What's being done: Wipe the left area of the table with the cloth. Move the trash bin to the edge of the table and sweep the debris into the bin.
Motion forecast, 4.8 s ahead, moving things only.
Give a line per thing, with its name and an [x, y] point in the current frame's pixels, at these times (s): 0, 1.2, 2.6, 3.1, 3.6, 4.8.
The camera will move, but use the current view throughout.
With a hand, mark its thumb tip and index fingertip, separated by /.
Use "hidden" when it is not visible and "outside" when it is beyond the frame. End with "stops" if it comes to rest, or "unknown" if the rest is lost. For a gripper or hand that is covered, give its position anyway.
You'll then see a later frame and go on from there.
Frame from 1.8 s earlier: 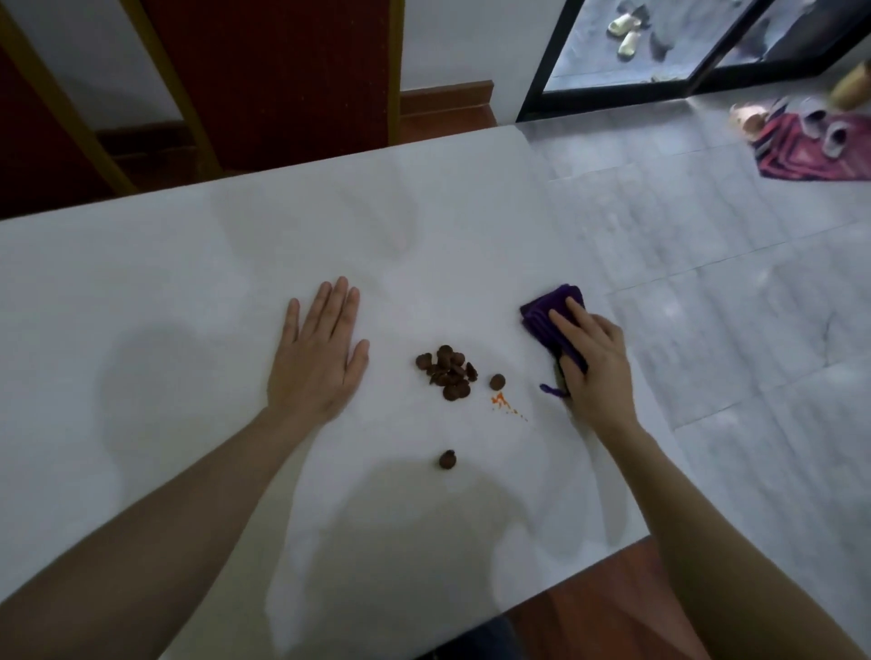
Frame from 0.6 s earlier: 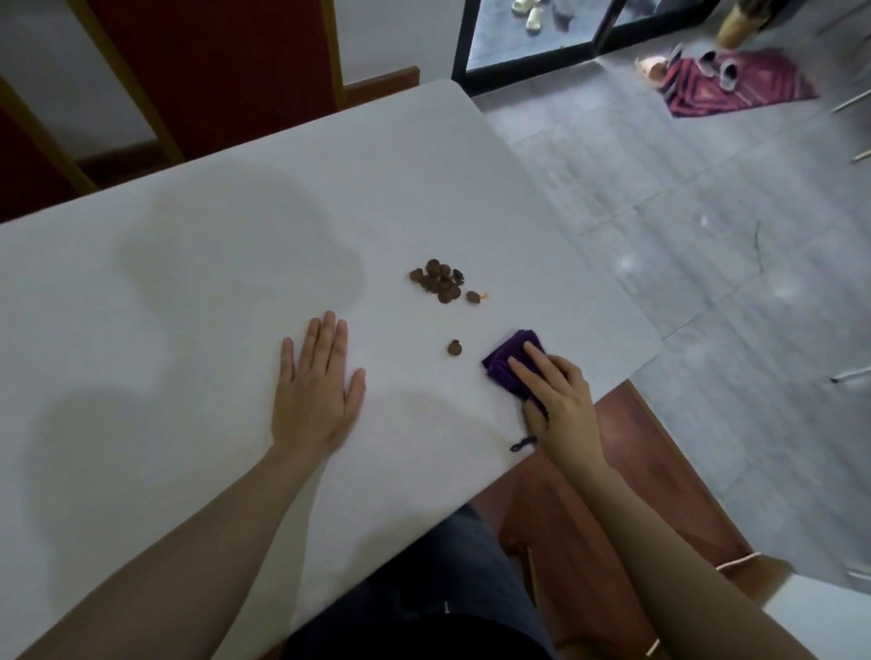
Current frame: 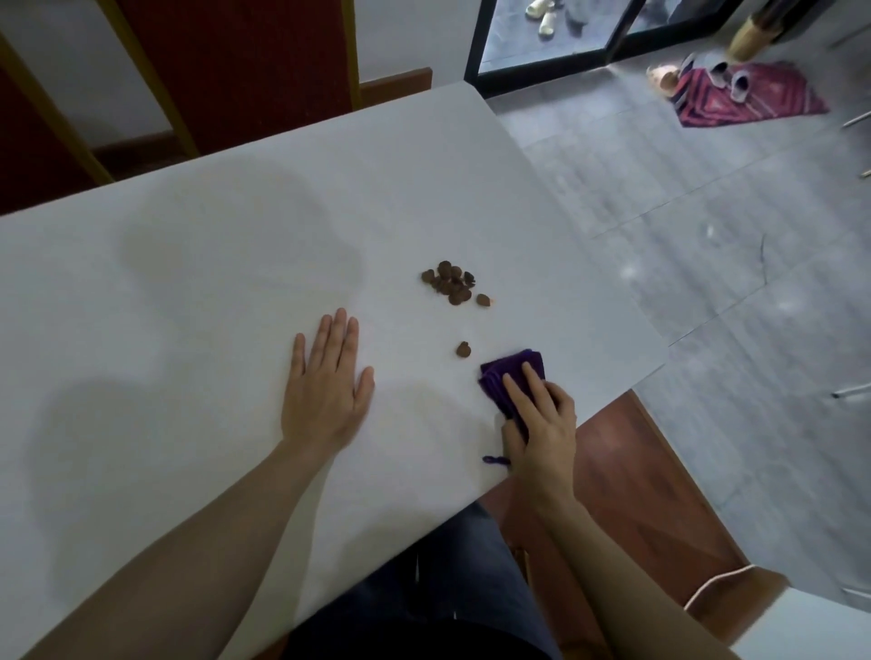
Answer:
purple cloth: [513, 388] [509, 249] [466, 333] stops
black lined trash bin: hidden hidden [575, 276] [575, 276] [575, 276] [614, 249]
pile of brown food scraps: [450, 282] [545, 240] [540, 258] stops
left hand: [363, 368]/[345, 322] [340, 311]/[321, 270] [529, 232]/[509, 202] [631, 213]/[612, 195] [546, 246]/[531, 234] [555, 212]/[545, 202]
right hand: [514, 415]/[509, 378] [513, 273]/[508, 239] [639, 262]/[637, 240] [687, 262]/[682, 249] [615, 292]/[618, 281] [632, 282]/[638, 281]

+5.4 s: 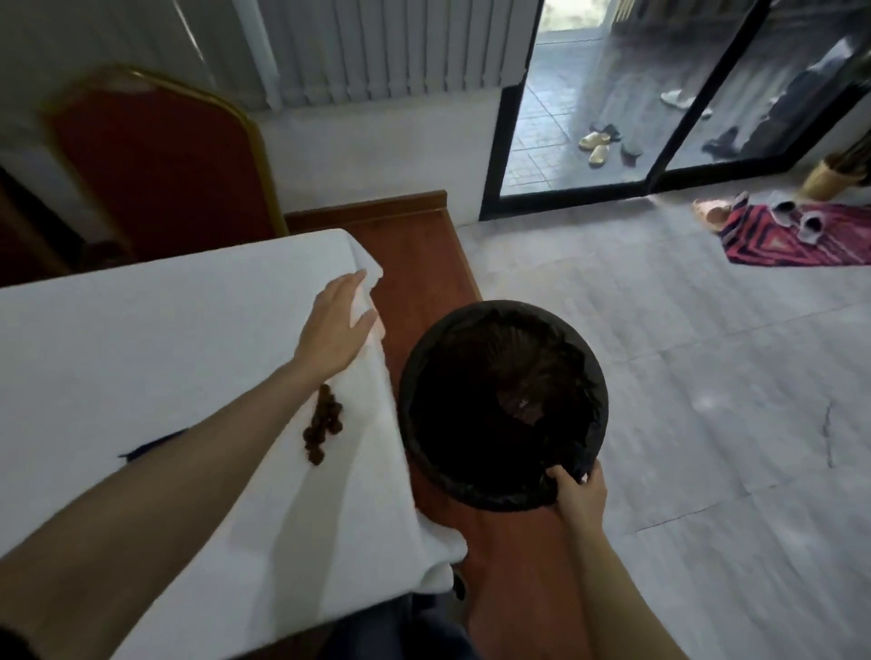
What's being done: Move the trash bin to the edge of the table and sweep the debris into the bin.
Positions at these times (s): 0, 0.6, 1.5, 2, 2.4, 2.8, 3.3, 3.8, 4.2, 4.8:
purple cloth: [155, 446] [164, 485] [260, 372] [301, 404] [345, 403] [388, 397] [384, 384] [254, 471] [324, 466] [405, 432]
black lined trash bin: [504, 406] [476, 413] [472, 407] [466, 426] [466, 434] [462, 435] [474, 433] [471, 432] [475, 435] [478, 436]
pile of brown food scraps: [323, 423] [323, 423] [323, 423] [345, 418] [386, 419] hidden hidden hidden hidden hidden
left hand: [370, 308]/[358, 270] [191, 473]/[158, 442] [271, 384]/[268, 360] [317, 417]/[307, 386] [361, 415]/[353, 387] [400, 410]/[396, 381] [388, 391]/[388, 362] [269, 485]/[253, 454] [350, 486]/[328, 448] [420, 455]/[416, 415]
right hand: [550, 471]/[571, 453] [517, 482]/[537, 462] [519, 477]/[537, 452] [509, 496]/[530, 476] [502, 504]/[529, 481] [505, 512]/[527, 488] [514, 510]/[536, 487] [511, 506]/[530, 487] [515, 513]/[533, 492] [520, 512]/[541, 487]

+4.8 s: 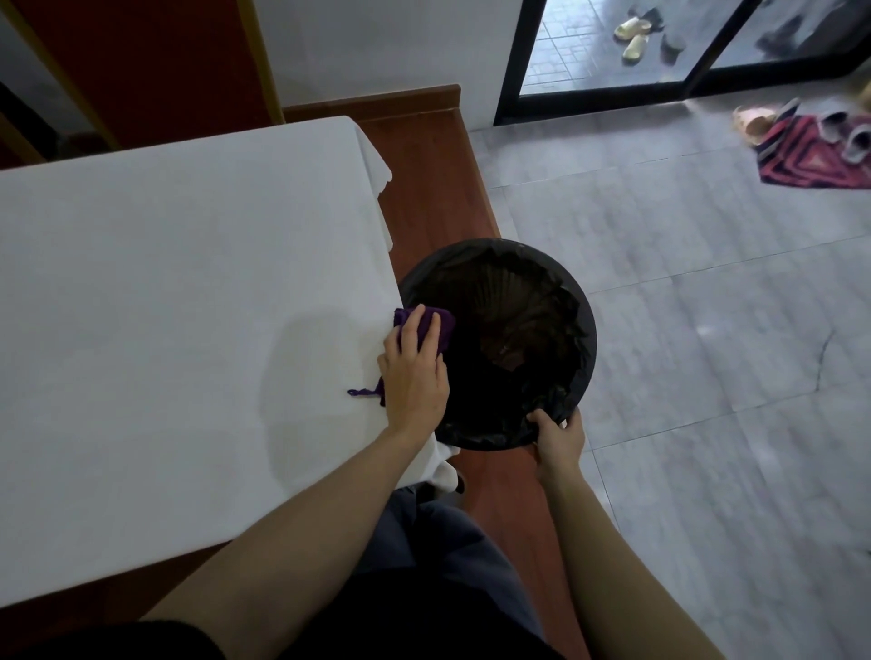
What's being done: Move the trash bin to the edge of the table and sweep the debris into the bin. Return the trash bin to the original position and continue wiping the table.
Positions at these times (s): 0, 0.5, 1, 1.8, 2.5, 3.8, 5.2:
purple cloth: [422, 337] [398, 284] [309, 280] [307, 289] stops
black lined trash bin: [495, 344] [507, 346] [512, 346] [542, 335] [523, 347] [501, 362] [506, 354]
left hand: [437, 360]/[433, 321] [402, 299]/[400, 263] [322, 297]/[314, 262] [475, 267]/[472, 235] [466, 304]/[468, 292] [462, 334]/[454, 316] [214, 307]/[206, 281]
right hand: [530, 417]/[551, 396] [540, 421]/[559, 402] [546, 420]/[564, 404] [576, 411]/[598, 395] [553, 400]/[567, 389] [526, 403]/[540, 401] [349, 309]/[372, 267]

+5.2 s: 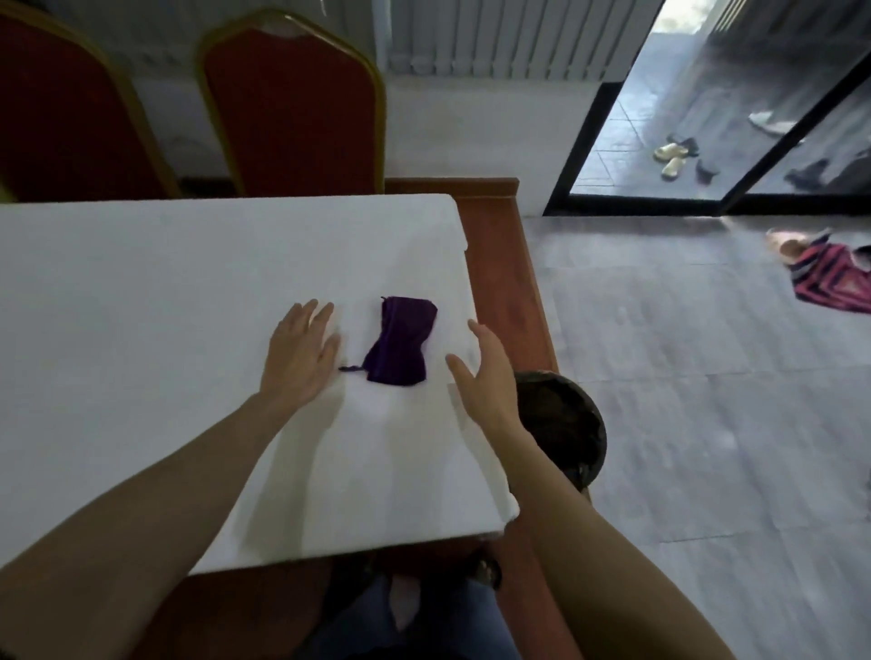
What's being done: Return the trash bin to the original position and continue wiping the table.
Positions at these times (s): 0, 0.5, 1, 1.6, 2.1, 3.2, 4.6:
purple cloth: [400, 340] [378, 349] [464, 397] [408, 417] [295, 360] [377, 305] [271, 272]
left hand: [330, 335]/[323, 312] [253, 384]/[254, 349] [256, 385]/[257, 351] [205, 376]/[202, 342] [199, 367]/[200, 338] [221, 316]/[215, 288] [204, 314]/[205, 285]
right hand: [450, 354]/[473, 321] [348, 384]/[357, 338] [429, 429]/[446, 387] [387, 461]/[390, 411] [287, 401]/[278, 356] [367, 330]/[363, 295] [275, 294]/[257, 263]

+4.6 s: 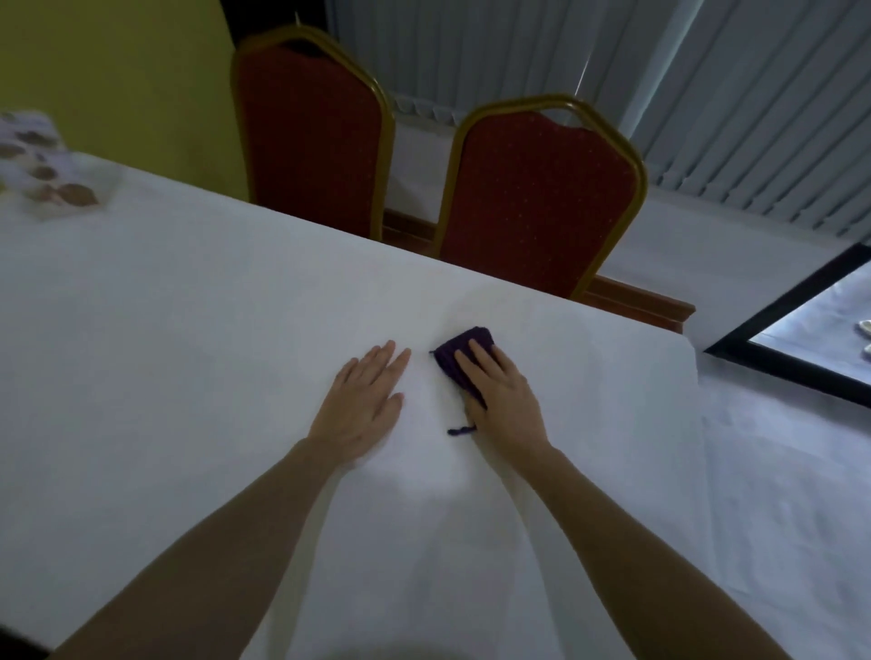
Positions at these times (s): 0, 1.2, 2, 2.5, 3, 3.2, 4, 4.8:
purple cloth: [465, 359] [434, 351] [408, 442] [335, 596] [319, 432] [207, 469] [124, 370] [95, 309]
left hand: [396, 393]/[402, 354] [192, 386]/[185, 347] [166, 491]/[181, 435] [167, 506]/[181, 450] [90, 467]/[114, 415] [51, 422]/[73, 379] [13, 370]/[34, 331] [25, 326]/[40, 291]
right hand: [470, 393]/[463, 351] [422, 375]/[432, 339] [383, 479]/[400, 435] outside/[335, 599] [300, 463]/[315, 415] [200, 535]/[200, 471] [114, 422]/[120, 373] [87, 348]/[95, 311]

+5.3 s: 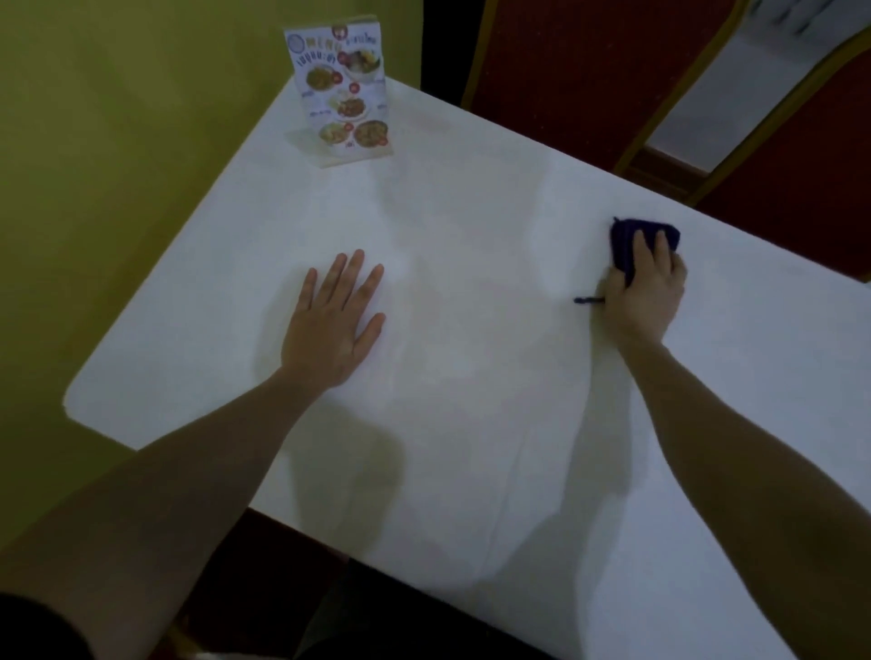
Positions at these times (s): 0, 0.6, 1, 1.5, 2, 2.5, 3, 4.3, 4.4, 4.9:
purple cloth: [642, 246] [559, 278] [505, 158] [520, 249] [292, 297] [482, 325] [380, 454] [349, 461] [348, 467] [549, 517]
left hand: [377, 313]/[372, 267] [377, 313]/[372, 269] [378, 313]/[372, 269] [345, 319]/[349, 276] [200, 338]/[198, 291] [198, 339]/[196, 292] [203, 342]/[206, 294] [339, 433]/[349, 388] [339, 433]/[336, 411] [512, 475]/[511, 447]
right hand: [621, 273]/[642, 235] [558, 320]/[558, 274] [498, 189]/[503, 147] [515, 283]/[523, 242] [297, 345]/[291, 301] [452, 350]/[476, 314] [371, 519]/[376, 462] [347, 505]/[391, 471] [351, 505]/[387, 480] [606, 551]/[636, 530]

